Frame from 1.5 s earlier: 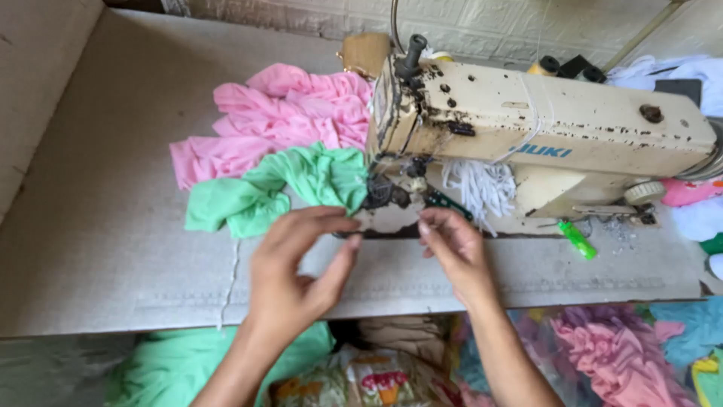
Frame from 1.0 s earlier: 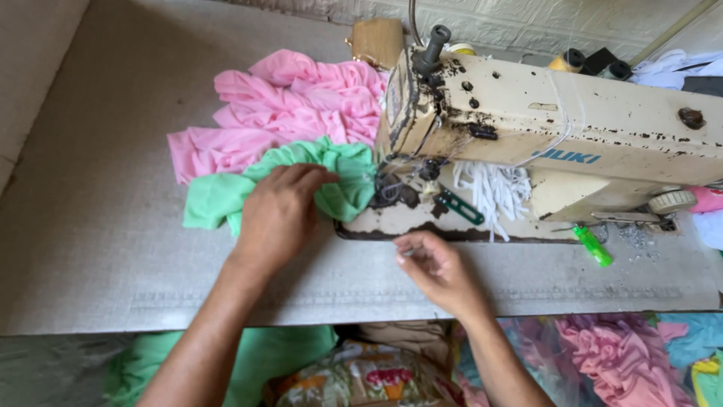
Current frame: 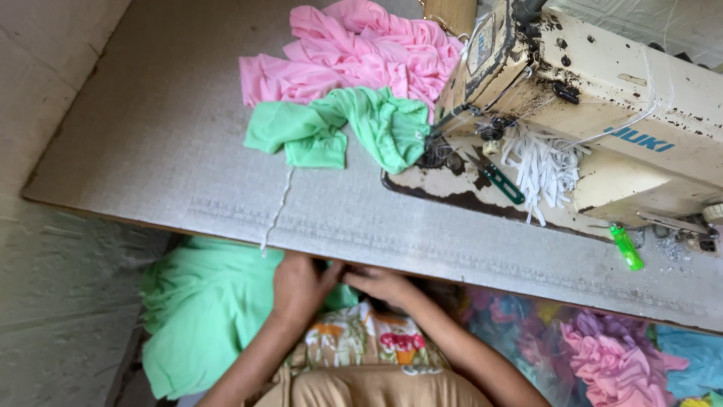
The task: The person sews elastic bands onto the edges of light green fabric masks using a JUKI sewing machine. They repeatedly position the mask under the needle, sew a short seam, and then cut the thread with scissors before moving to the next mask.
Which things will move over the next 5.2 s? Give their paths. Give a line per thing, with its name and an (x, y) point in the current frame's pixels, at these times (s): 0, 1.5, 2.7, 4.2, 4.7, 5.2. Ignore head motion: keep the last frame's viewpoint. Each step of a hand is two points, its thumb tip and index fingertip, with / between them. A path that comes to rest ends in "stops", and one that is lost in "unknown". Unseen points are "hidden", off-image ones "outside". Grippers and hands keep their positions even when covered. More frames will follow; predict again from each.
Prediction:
light green fabric piece: (243, 305) (439, 232) (413, 231) (411, 222) stops
white elastic band: hidden hidden hidden (446, 218) (403, 212) (344, 184)
left hand: (340, 261)/(319, 255) (415, 185)/(421, 180) (408, 155)/(411, 144) (432, 207)/(462, 189) (309, 204)/(319, 201) (226, 158)/(232, 155)
right hand: (346, 278)/(340, 263) (457, 184)/(461, 185) (438, 170)/(447, 171) (450, 231)/(446, 229) (491, 229)/(488, 224) (489, 220)/(490, 215)

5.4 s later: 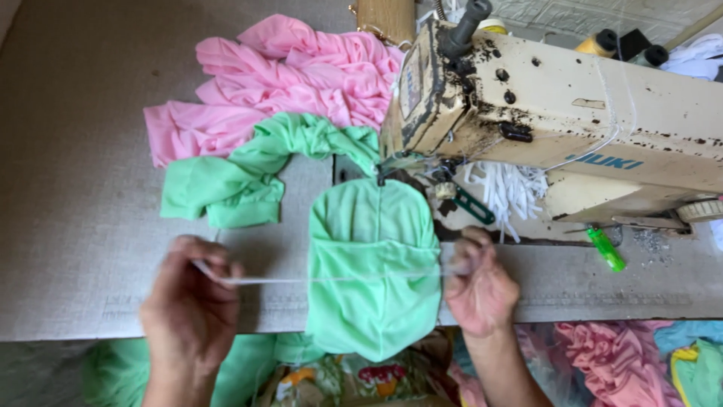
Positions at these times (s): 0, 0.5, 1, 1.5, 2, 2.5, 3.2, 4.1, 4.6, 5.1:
light green fabric piece: (374, 269) (374, 269) (374, 269) (374, 269) (374, 280) (372, 274) (371, 273) (371, 275) (328, 263) (325, 261)
white elastic band: (339, 278) (371, 329) (376, 323) (386, 286) (385, 271) (380, 240) (390, 234) (412, 208) (382, 213) (384, 214)
dark green thread snips: (469, 203) (469, 203) (469, 203) (469, 203) (469, 203) (469, 203) (469, 203) (469, 203) (459, 185) (410, 186)
left hand: (190, 247)/(202, 257) (358, 291)/(372, 253) (385, 255)/(389, 231) (376, 195)/(372, 195) (378, 205)/(376, 185) (355, 193)/(372, 187) (367, 196)/(372, 194) (406, 215)/(399, 179) (375, 207)/(382, 195) (378, 210)/(392, 197)
right hand: (486, 256)/(484, 243) (367, 290)/(372, 280) (386, 247)/(381, 240) (391, 206)/(388, 202) (388, 203)/(385, 192) (407, 200)/(388, 193) (433, 207)/(429, 187) (491, 218)/(498, 205) (464, 184)/(463, 177) (415, 202)/(417, 187)

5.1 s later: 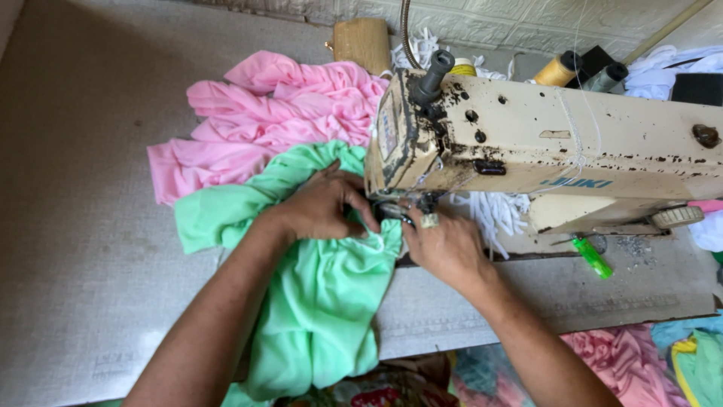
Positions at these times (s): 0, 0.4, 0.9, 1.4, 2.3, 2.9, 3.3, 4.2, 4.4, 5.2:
light green fabric piece: (320, 296) (320, 297) (339, 273) (234, 309) (230, 314) (222, 295) (243, 331) (225, 338) stops
white elastic band: (374, 243) (373, 243) (348, 239) (348, 239) (348, 239) (348, 239) (348, 239) (348, 239) (348, 239) hidden
dark green thread snips: (398, 214) (397, 212) (460, 229) stops
left hand: (368, 240)/(380, 226) (366, 240)/(380, 227) (360, 374)/(348, 321) (357, 278)/(355, 257) (371, 305)/(335, 300) (353, 242)/(362, 229) (317, 257)/(318, 234) (382, 238)/(376, 231) (371, 275)/(368, 266) (386, 216)/(393, 206)
right hand: (404, 227)/(404, 212) (403, 225)/(403, 213) (391, 268)/(390, 251) (355, 354)/(361, 346) (371, 361)/(363, 352) (377, 273)/(367, 275) (373, 270)/(359, 250) (400, 277)/(396, 249) (394, 252)/(388, 218) (383, 229)/(380, 224)

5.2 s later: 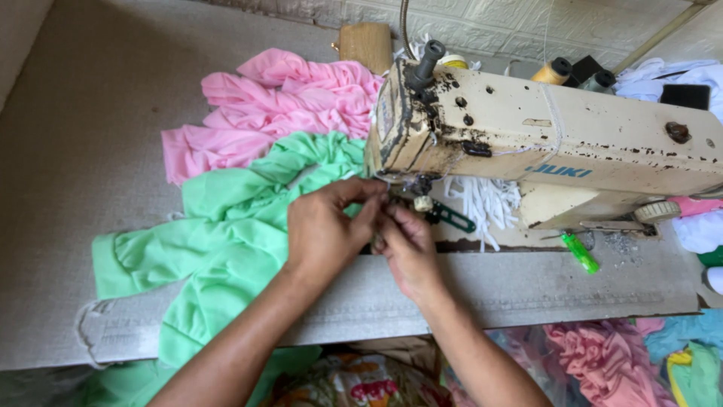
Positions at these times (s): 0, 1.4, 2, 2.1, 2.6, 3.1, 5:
dark green thread snips: (452, 217) (452, 217) (452, 217) (452, 217) (441, 217) (425, 232) (440, 206)
white sewing thread: hidden (598, 92) (598, 113) (605, 105) (576, 101) (577, 107) (579, 126)
left hand: (377, 197)/(384, 188) (386, 253)/(396, 257) (383, 240)/(378, 244) (381, 238)/(376, 241) (368, 228)/(367, 223) (371, 223)/(376, 216) (356, 201)/(358, 195)
right hand: (376, 216)/(373, 211) (445, 275)/(439, 251) (609, 63)/(609, 54) (633, 46)/(627, 45) (433, 225)/(434, 204) (427, 227)/(426, 216) unknown

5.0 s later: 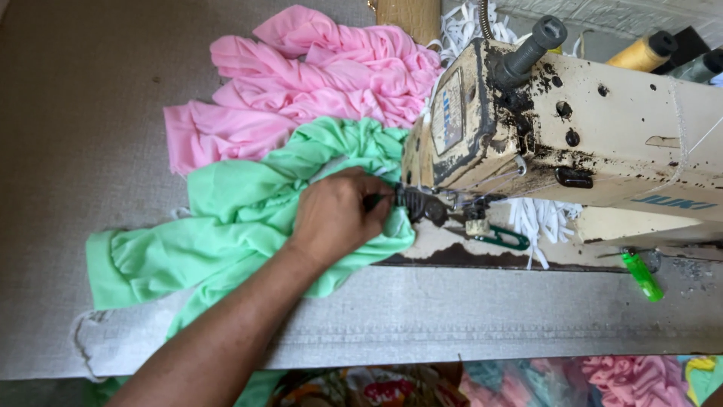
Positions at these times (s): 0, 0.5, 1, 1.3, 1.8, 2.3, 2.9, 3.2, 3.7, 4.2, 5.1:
white sewing thread: (703, 138) (707, 127) hidden hidden hidden hidden hidden hidden hidden hidden outside
left hand: (386, 203)/(388, 195) (386, 202)/(389, 195) (387, 203)/(394, 192) (390, 200)/(389, 193) (391, 200)/(390, 195) (392, 200)/(391, 196) (393, 200)/(390, 196) (392, 198)/(391, 194) (392, 200)/(391, 194) (390, 200)/(392, 193) (365, 207)/(395, 180)

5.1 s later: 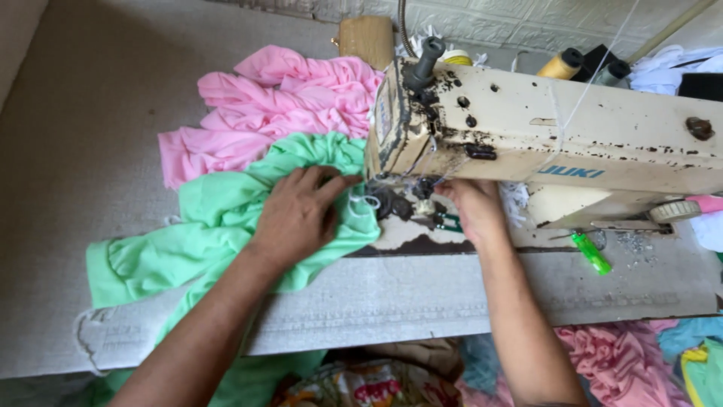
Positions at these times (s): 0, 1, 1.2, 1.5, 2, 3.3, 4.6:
light green fabric piece: (226, 251) (209, 251) (196, 256) (207, 259) (279, 253) (233, 255) (228, 268)
left hand: (332, 208)/(355, 183) (338, 224)/(333, 181) (333, 241)/(334, 199) (341, 195)/(340, 183) (355, 172)/(355, 154) (349, 263)/(357, 243) (355, 263)/(373, 249)
right hand: (449, 175)/(448, 156) (424, 203)/(424, 210) (383, 241)/(373, 219) (361, 250)/(356, 247) (368, 251)/(363, 250) (368, 337)/(370, 324) (375, 309)/(365, 302)

